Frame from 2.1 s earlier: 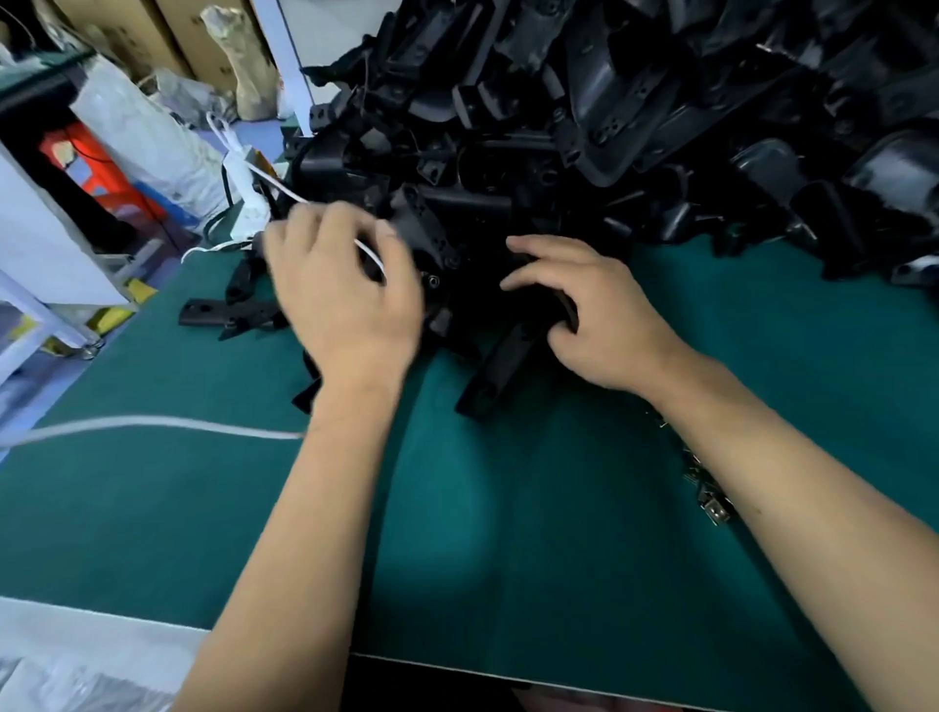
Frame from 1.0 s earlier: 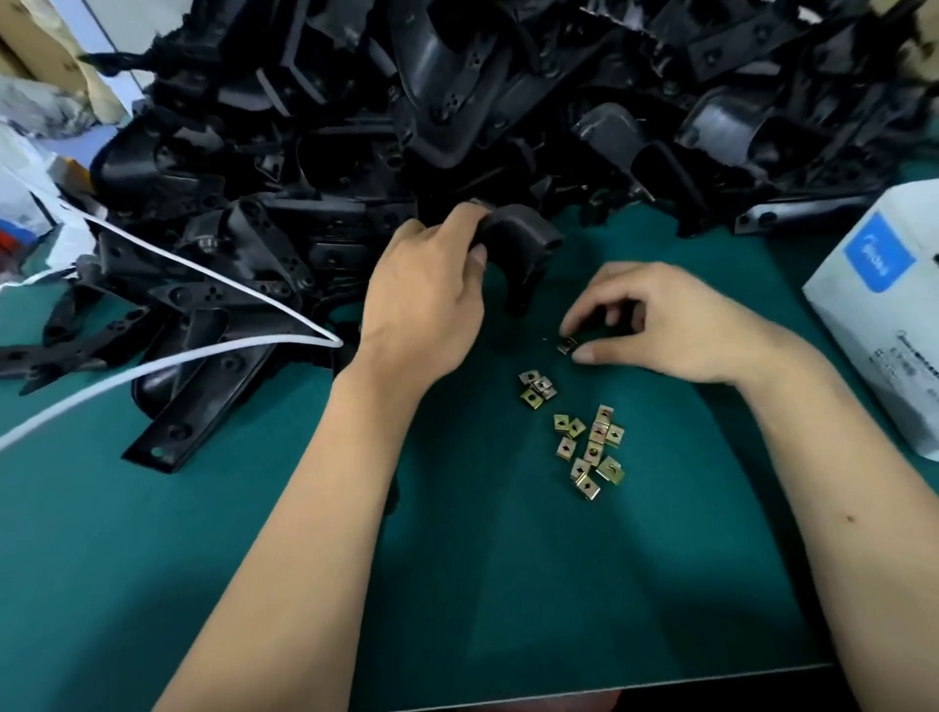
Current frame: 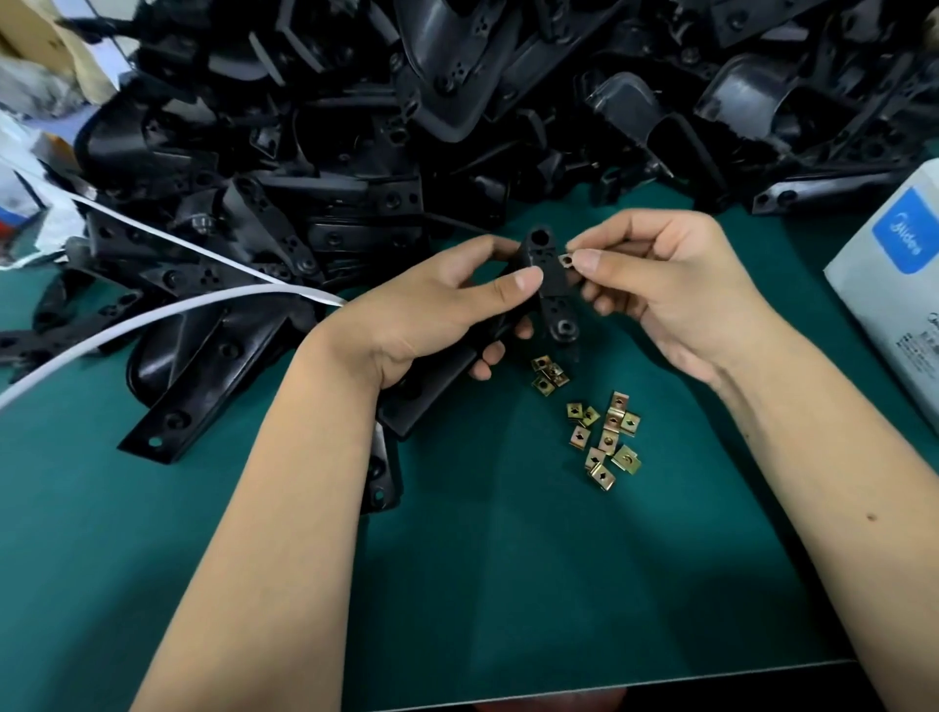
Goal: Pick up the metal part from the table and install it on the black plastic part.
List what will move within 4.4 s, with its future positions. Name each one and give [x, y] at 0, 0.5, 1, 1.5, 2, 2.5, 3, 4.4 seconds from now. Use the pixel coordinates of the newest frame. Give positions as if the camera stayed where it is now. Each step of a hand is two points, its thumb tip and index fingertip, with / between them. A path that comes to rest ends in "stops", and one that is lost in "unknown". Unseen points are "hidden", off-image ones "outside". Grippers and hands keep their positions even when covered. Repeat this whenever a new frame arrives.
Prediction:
black plastic bracket: [502, 316] [501, 320] [503, 319] [504, 324] [508, 318] [475, 283] [449, 272] [484, 280]
brass clip nut: [566, 261] [564, 257] [566, 260] [561, 272] [556, 267] [513, 244] [482, 223] [514, 237]
brass clip nut: [541, 364] [541, 364] [541, 364] [541, 364] [541, 364] [541, 364] [552, 372] [548, 277]
left hand: [536, 273]/[541, 273] [540, 283]/[542, 276] [540, 285]/[542, 278] [546, 292]/[548, 267] [550, 291]/[550, 247] [515, 264]/[509, 233] [492, 241]/[487, 229] [542, 294]/[514, 244]
right hand: [576, 266]/[576, 257] [575, 262]/[578, 254] [574, 264]/[579, 256] [568, 275]/[573, 269] [560, 274]/[556, 279] [561, 266]/[542, 276] [538, 401]/[532, 378] [544, 268]/[551, 270]

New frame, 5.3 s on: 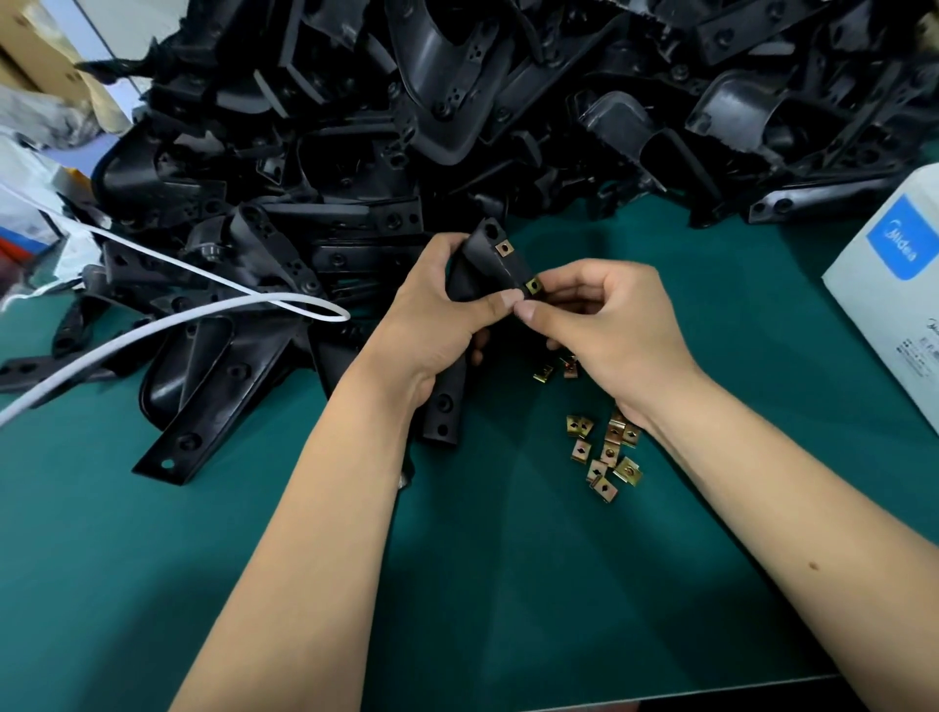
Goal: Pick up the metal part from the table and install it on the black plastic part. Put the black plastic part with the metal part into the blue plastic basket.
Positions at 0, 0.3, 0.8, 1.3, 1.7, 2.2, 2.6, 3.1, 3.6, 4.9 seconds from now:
black plastic bracket: [475, 286] [477, 286] [475, 284] [588, 252] outside outside outside hidden hidden hidden
black plastic bracket: [337, 367] [337, 367] [337, 367] [337, 367] [337, 367] [337, 367] [337, 367] [337, 367] [346, 380] [519, 314]
left hand: [513, 292]/[493, 250] [519, 293]/[493, 250] [514, 297]/[487, 249] [636, 267]/[639, 200] outside outside outside outside [270, 252]/[299, 249] [551, 365]/[512, 257]
right hand: [516, 307]/[528, 292] [518, 316]/[527, 304] [517, 315]/[531, 307] [638, 197]/[635, 253] outside outside outside outside [307, 424]/[338, 363] [568, 287]/[559, 270]

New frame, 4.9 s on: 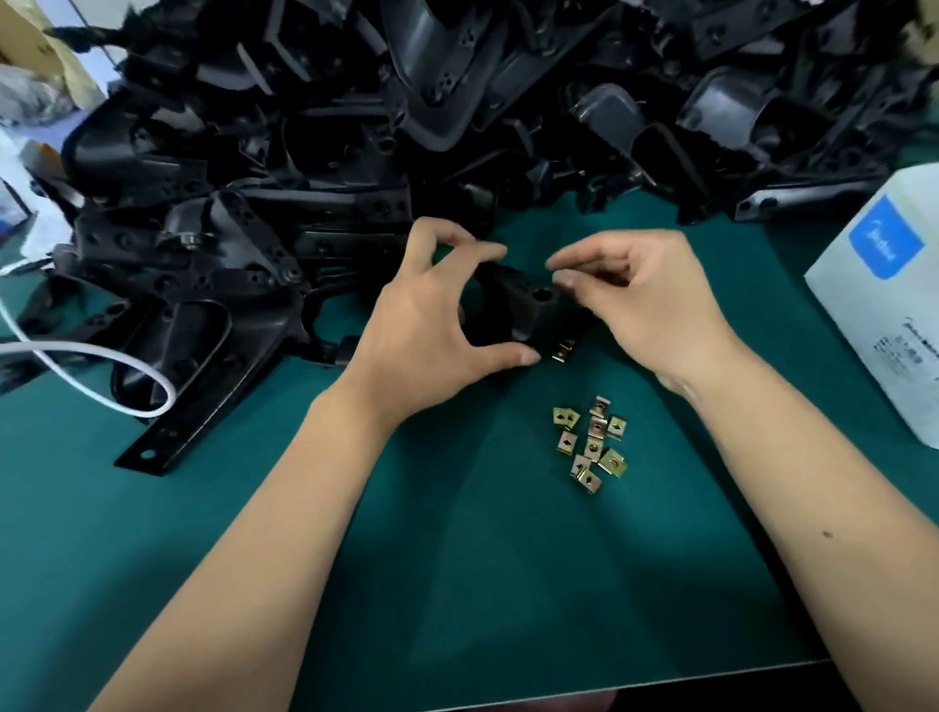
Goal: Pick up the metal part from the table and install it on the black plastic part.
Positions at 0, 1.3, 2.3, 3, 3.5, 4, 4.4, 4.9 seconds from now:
black plastic bracket: [506, 305] [489, 297] [480, 300] [484, 297] [485, 297] [506, 312] stops
brass clip nut: hidden [539, 285] [524, 301] [525, 298] [526, 298] [549, 327] stops
brass clip nut: [563, 351] [563, 351] [563, 351] [563, 351] [557, 352] [541, 274] [538, 276] [538, 284]
left hand: [538, 356]/[501, 248] [553, 323]/[494, 226] [553, 316]/[484, 219] [543, 318]/[461, 221] [541, 311]/[464, 221] [556, 341]/[500, 239] [561, 345]/[504, 235] [556, 338]/[498, 230]
right hand: [556, 279]/[547, 262] [545, 290]/[535, 272] [530, 285]/[516, 254] [564, 332]/[570, 314] [548, 358]/[564, 347] [550, 261]/[544, 281] [545, 264]/[538, 287] [542, 272]/[539, 295]

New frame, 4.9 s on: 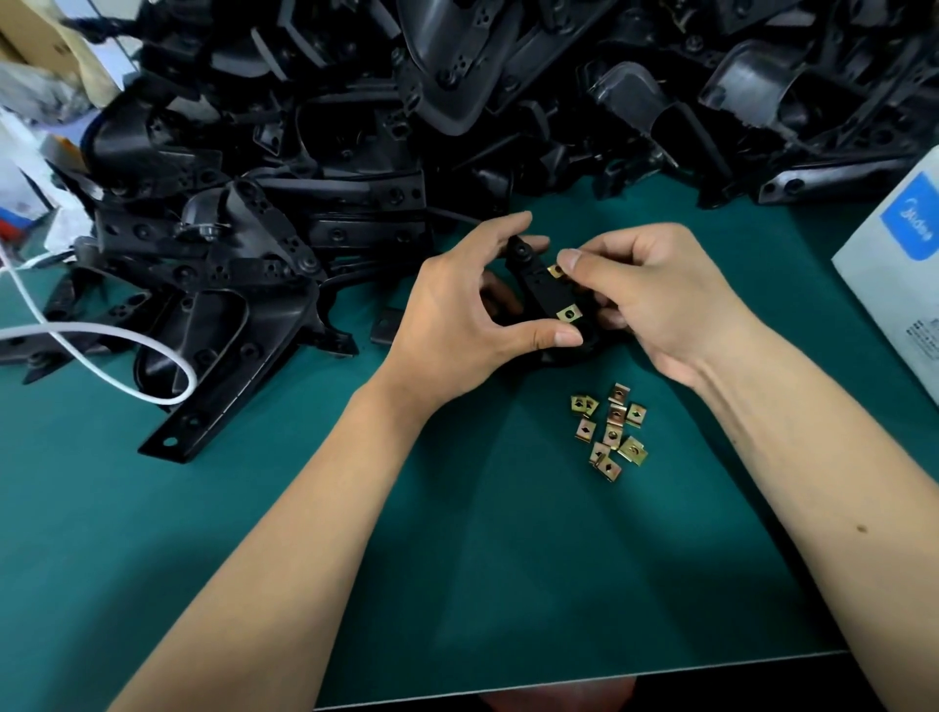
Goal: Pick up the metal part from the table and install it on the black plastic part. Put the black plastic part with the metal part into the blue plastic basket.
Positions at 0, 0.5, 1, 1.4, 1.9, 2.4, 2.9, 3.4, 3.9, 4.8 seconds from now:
black plastic bracket: [525, 298] [530, 300] [532, 301] [531, 294] [528, 294] [525, 285] outside outside outside hidden
brass clip nut: [556, 270] [548, 275] [551, 279] [552, 274] [546, 274] [548, 268] outside hidden hidden hidden
left hand: [576, 324]/[516, 215] [585, 335]/[525, 208] [590, 343]/[533, 207] [589, 335]/[529, 209] [584, 336]/[523, 213] [601, 321]/[526, 206] outside outside outside [331, 226]/[354, 230]
right hand: [560, 258]/[557, 281] [556, 266]/[555, 288] [545, 266]/[545, 296] [566, 253]/[562, 269] [559, 257]/[562, 285] [536, 284]/[558, 267] outside outside outside [380, 344]/[376, 318]

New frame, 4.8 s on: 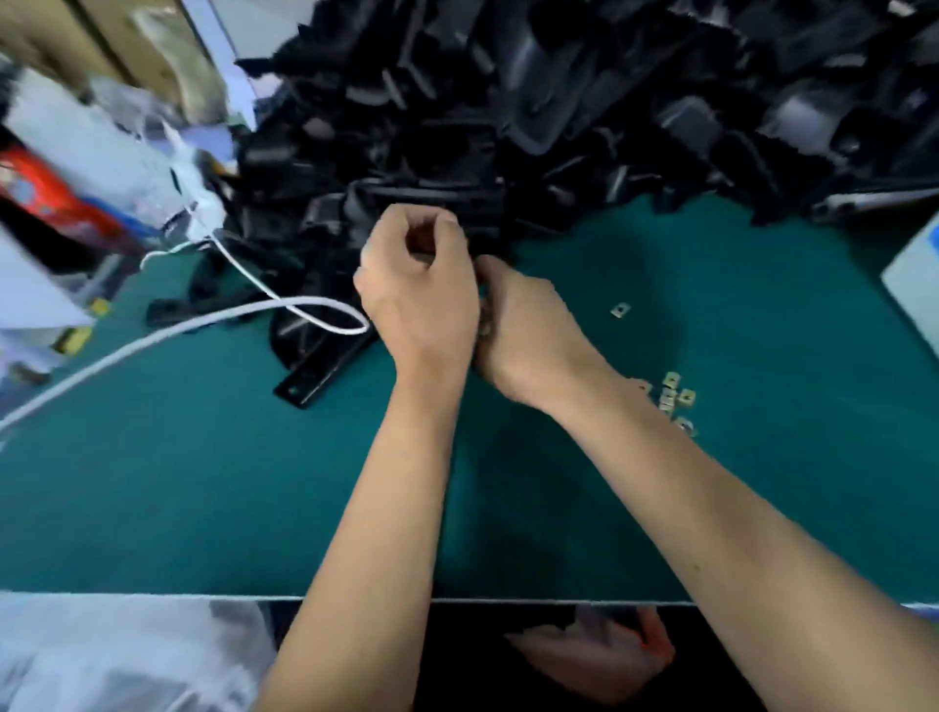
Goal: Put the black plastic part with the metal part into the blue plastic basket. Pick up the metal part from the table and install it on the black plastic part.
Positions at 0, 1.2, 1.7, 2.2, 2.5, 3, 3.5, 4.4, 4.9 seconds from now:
black plastic bracket: [335, 352] [507, 250] [570, 281] [517, 256] [561, 286] [564, 283] [563, 284] [570, 289] [521, 255]
brass clip nut: [625, 382] [625, 382] [626, 384] [619, 309] [624, 275] [620, 275] [617, 279] [608, 292] [567, 248]
left hand: [435, 222]/[452, 226] [500, 197]/[510, 210] [557, 300]/[584, 223] [585, 278]/[562, 232] [616, 328]/[590, 221] [617, 298]/[601, 218] [611, 296]/[599, 222] [629, 320]/[591, 211] [585, 262]/[550, 199]
right hand: [461, 321]/[459, 300] [573, 289]/[558, 212] [625, 396]/[606, 368] [618, 298]/[625, 293] [625, 266]/[622, 283] [627, 274]/[619, 281] [621, 277]/[615, 284] [604, 289]/[615, 306] [625, 299]/[612, 289]

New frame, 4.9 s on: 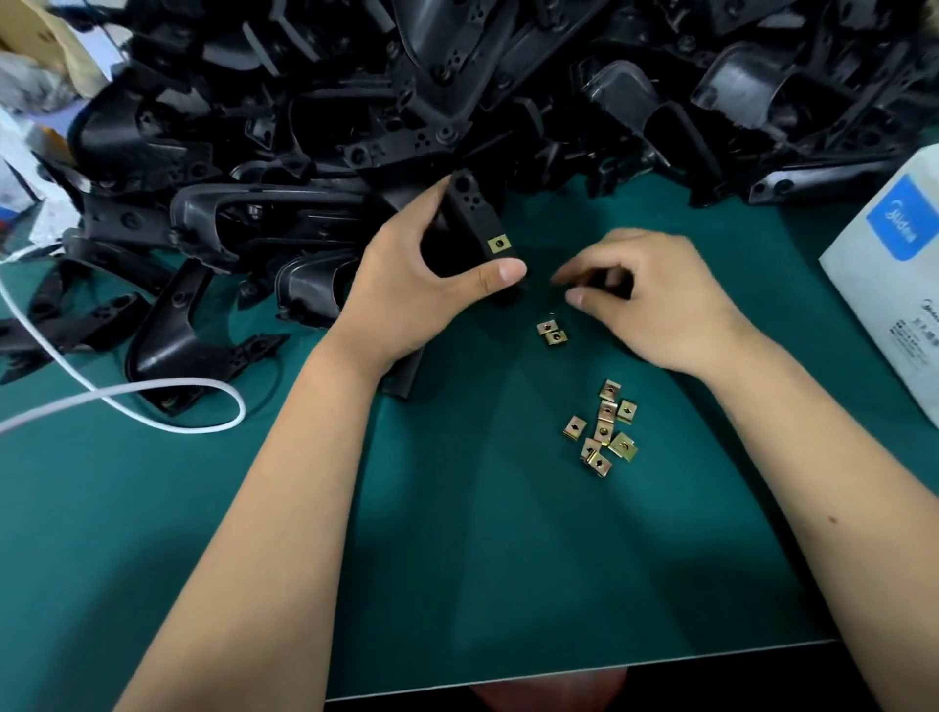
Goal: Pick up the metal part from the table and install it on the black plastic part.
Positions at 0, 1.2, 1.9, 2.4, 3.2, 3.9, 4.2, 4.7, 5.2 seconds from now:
black plastic bracket: [452, 250] [507, 277] [508, 279] [522, 292] [522, 295] [528, 302] [531, 300] [533, 284] [536, 289]
brass clip nut: [499, 244] [553, 292] [554, 291] [564, 308] [563, 313] [564, 321] [568, 319] [567, 311] [572, 317]
brass clip nut: [547, 326] [571, 248] [566, 249] [578, 253] [570, 258] [566, 269] [568, 267] [567, 256] [562, 265]
left hand: [518, 262]/[476, 186] [560, 318]/[541, 218] [564, 321]/[538, 217] [573, 345]/[542, 222] [582, 348]/[542, 222] [583, 359]/[540, 225] [587, 354]/[539, 223] [544, 280]/[537, 221] [555, 285]/[541, 223]
right hand: [569, 298]/[554, 287] [571, 253]/[567, 246] [573, 262]/[573, 242] [577, 260]/[596, 233] [576, 258]/[582, 242] [574, 270]/[581, 251] [573, 267]/[583, 251] [572, 261]/[566, 266] [566, 266]/[567, 279]

